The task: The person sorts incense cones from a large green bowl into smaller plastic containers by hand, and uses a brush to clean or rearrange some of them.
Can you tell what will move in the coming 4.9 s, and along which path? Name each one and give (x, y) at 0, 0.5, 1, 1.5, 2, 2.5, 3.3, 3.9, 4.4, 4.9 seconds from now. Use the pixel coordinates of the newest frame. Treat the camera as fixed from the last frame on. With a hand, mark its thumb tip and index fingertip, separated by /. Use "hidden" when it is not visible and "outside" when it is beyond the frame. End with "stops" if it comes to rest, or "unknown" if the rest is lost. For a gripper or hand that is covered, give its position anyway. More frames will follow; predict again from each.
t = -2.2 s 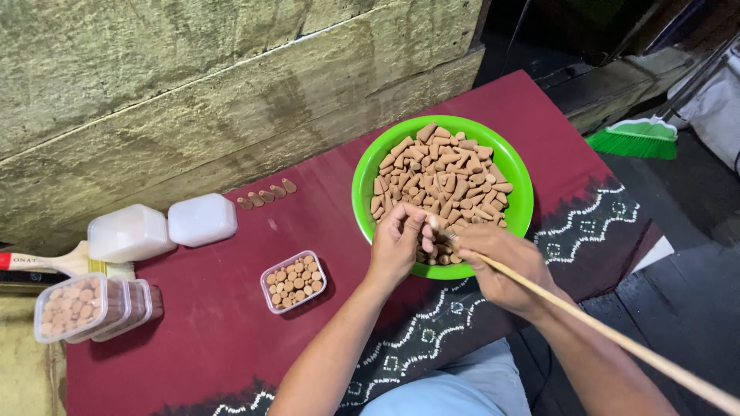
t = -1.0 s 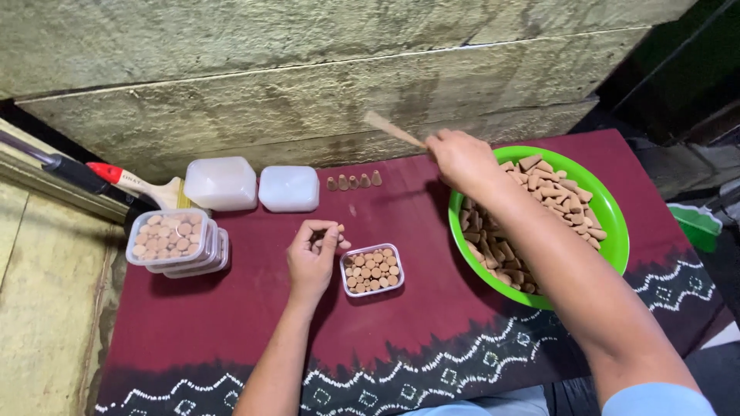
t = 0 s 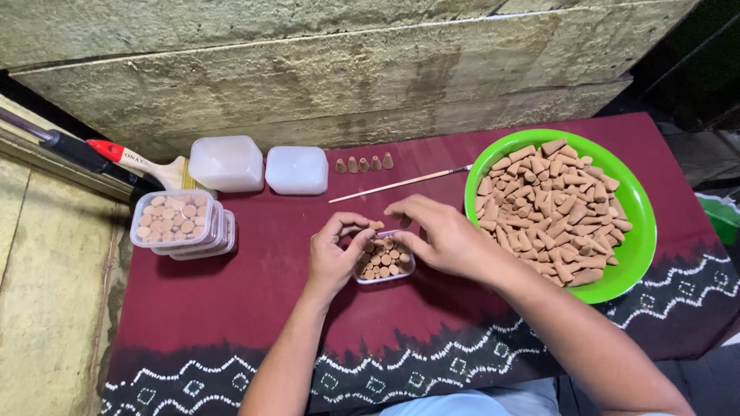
small clear plastic container of incense cones: (385, 259) (391, 254) (389, 255) (390, 254) (393, 255) (406, 244) (406, 245) stops
left hand: (374, 230)/(368, 221) (388, 238)/(386, 235) (382, 266)/(374, 243) (380, 267)/(371, 246) (378, 266)/(370, 246) (392, 249)/(378, 215) (400, 258)/(392, 212) (400, 264)/(396, 214) (395, 249)/(394, 223) (377, 250)/(393, 214)
right hand: (397, 233)/(387, 214) (412, 246)/(411, 236) (399, 267)/(399, 261) (394, 269)/(397, 262) (404, 256)/(407, 238) (399, 258)/(405, 211) (399, 264)/(404, 214) (403, 263)/(409, 213) (395, 269)/(400, 219) (396, 270)/(406, 211)

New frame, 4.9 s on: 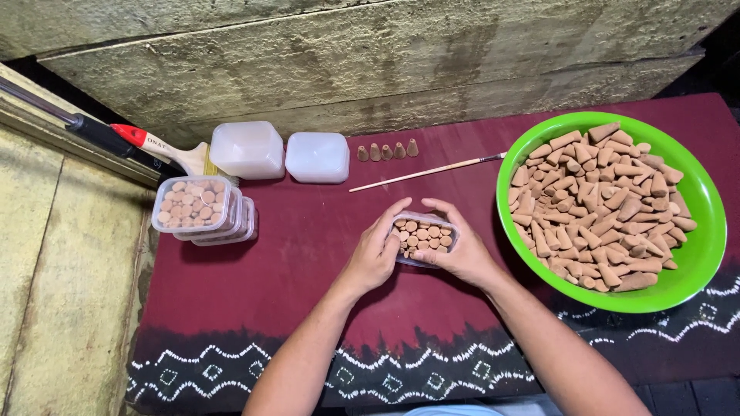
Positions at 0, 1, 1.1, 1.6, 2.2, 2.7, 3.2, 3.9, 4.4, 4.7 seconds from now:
thin long wooden paintbrush: (430, 172) (430, 172) (430, 172) (430, 172) (430, 172) (430, 172) (430, 172) (430, 166) (416, 172) (486, 185)
small clear plastic container of incense cones: (422, 239) (410, 219) (398, 220) (384, 252) (389, 250) (419, 224) (403, 227) (349, 247) (347, 254) (366, 252)
left hand: (393, 237)/(410, 201) (382, 216)/(379, 186) (367, 209)/(376, 186) (391, 268)/(388, 221) (395, 259)/(396, 215) (429, 230)/(447, 210) (415, 223)/(402, 180) (343, 233)/(342, 215) (341, 239)/(339, 220) (355, 242)/(350, 225)
right hand: (412, 258)/(424, 200) (432, 233)/(430, 204) (411, 257)/(423, 214) (431, 230)/(421, 223) (415, 244)/(413, 222) (448, 201)/(417, 187) (442, 219)/(439, 202) (403, 172)/(401, 172) (419, 169)/(391, 167) (456, 163)/(453, 149)

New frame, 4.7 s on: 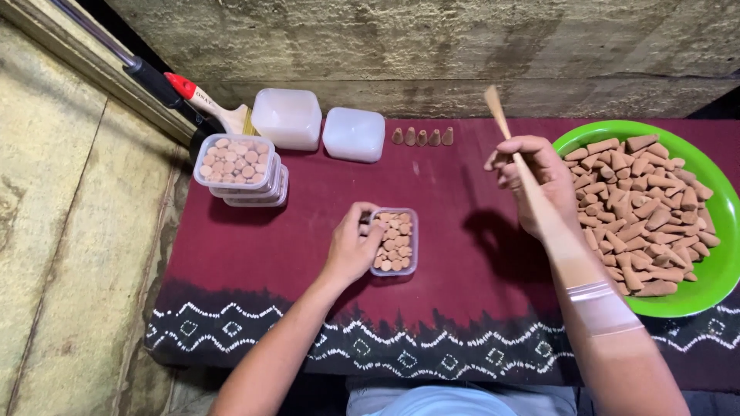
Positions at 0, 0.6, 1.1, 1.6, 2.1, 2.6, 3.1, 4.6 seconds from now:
thin long wooden paintbrush: (530, 191) (535, 220) (476, 174) (524, 168) (543, 191) (528, 171) (548, 187) (533, 177)
small clear plastic container of incense cones: (393, 242) (414, 239) (413, 242) (415, 241) (416, 242) (415, 246) (416, 248) (420, 251)
left hand: (383, 231)/(380, 213) (407, 221)/(401, 214) (406, 224)/(405, 216) (407, 224)/(409, 216) (406, 225)/(410, 216) (410, 226)/(412, 222) (407, 227)/(412, 222) (417, 227)/(415, 226)
right hand: (504, 164)/(502, 150) (458, 211)/(456, 216) (426, 198)/(433, 205) (460, 188)/(452, 202) (461, 197)/(458, 210) (468, 185)/(459, 203) (476, 193)/(465, 209) (466, 191)/(457, 208)

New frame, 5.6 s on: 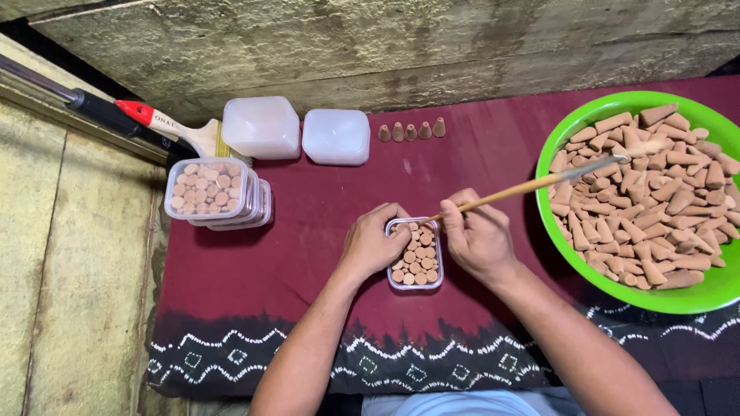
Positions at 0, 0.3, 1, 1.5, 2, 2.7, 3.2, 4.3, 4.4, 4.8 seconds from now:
thin long wooden paintbrush: (532, 186) (520, 168) (523, 165) (534, 178) (543, 178) (474, 159) (442, 158) (422, 171) stops
small clear plastic container of incense cones: (414, 254) (416, 256) (419, 258) (421, 256) (419, 256) (398, 267) (398, 267) (398, 267) (394, 269) (403, 270)
brown incense cone: hidden hidden hidden hidden (406, 228) (389, 218) (325, 202) hidden hidden hidden
left hand: (405, 228)/(408, 225) (408, 230)/(409, 228) (410, 231)/(410, 231) (400, 229)/(419, 218) (402, 236)/(407, 226) (384, 219)/(385, 209) (316, 202)/(316, 193) (369, 237)/(361, 218) (371, 235)/(372, 232) (381, 239)/(384, 239)
right hand: (443, 201)/(442, 215) (452, 193)/(444, 210) (464, 189)/(450, 209) (465, 190)/(454, 210) (467, 188)/(456, 209) (461, 165)/(468, 169) (474, 128)/(477, 132) (701, 189)/(692, 168) (731, 176)/(728, 153) (596, 248)/(610, 214)

